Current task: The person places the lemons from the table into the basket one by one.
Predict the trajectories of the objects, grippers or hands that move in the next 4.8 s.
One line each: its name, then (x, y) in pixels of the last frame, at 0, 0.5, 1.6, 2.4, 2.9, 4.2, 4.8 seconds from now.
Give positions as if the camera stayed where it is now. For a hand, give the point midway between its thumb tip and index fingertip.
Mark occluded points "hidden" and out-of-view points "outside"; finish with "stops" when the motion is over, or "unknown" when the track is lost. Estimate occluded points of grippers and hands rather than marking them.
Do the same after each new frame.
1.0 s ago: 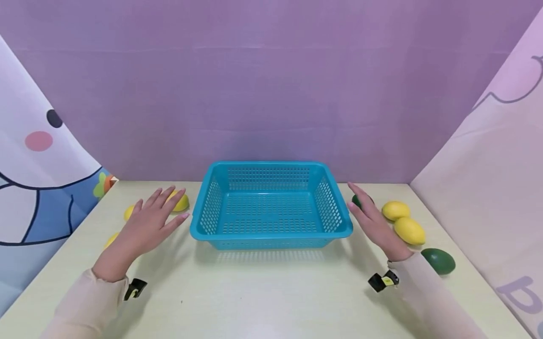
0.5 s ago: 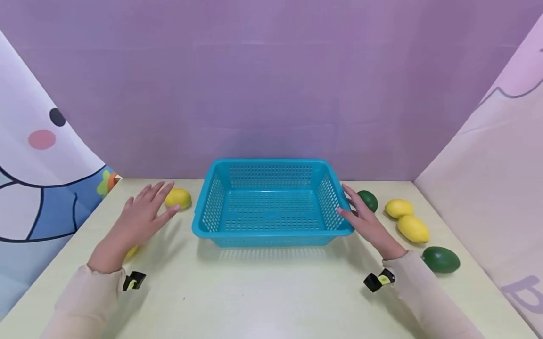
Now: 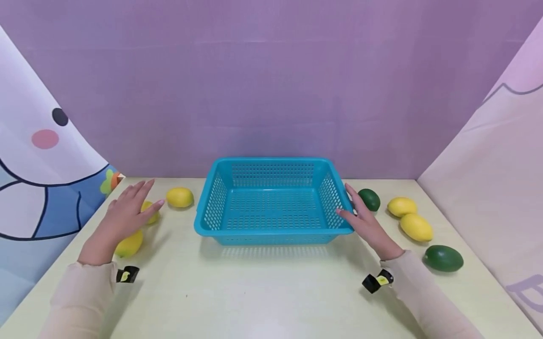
yellow lemon: (128, 242) (128, 242) (128, 242) (128, 241) (129, 241) (124, 234) (132, 218)
left hand: (156, 191) (144, 198) (131, 216) (132, 227) (135, 230) (131, 229) (139, 214)

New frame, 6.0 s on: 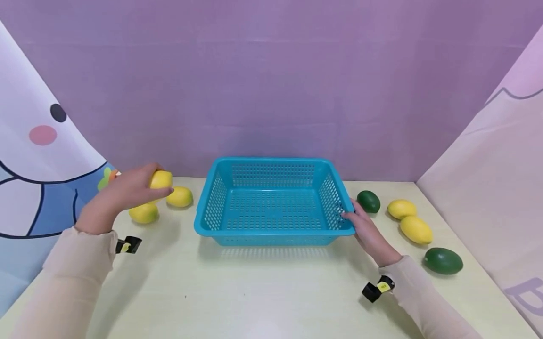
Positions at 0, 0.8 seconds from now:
yellow lemon: (160, 185) (194, 161)
left hand: (167, 184) (199, 162)

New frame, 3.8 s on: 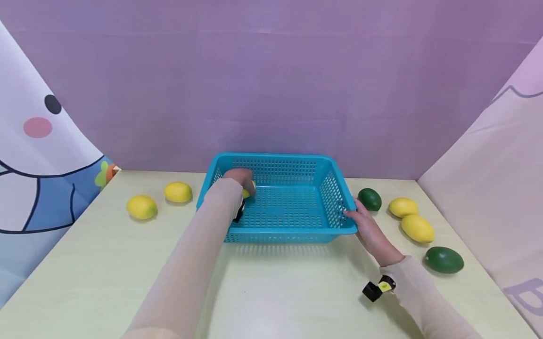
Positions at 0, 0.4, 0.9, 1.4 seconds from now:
left hand: (252, 185) (251, 187) (250, 188) (250, 173)

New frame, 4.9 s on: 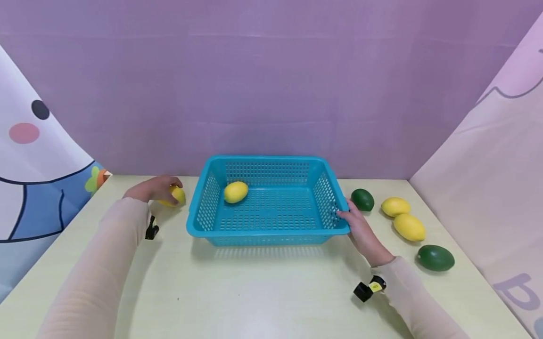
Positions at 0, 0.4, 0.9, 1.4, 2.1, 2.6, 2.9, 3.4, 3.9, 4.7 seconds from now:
yellow lemon: (172, 196) (173, 196) (173, 196) (173, 196) (171, 194) (172, 186) (174, 181) (178, 174) (182, 168) (190, 156)
left hand: (179, 196) (179, 200) (180, 202) (179, 202) (177, 200) (176, 191) (179, 187) (183, 180) (187, 173) (194, 162)

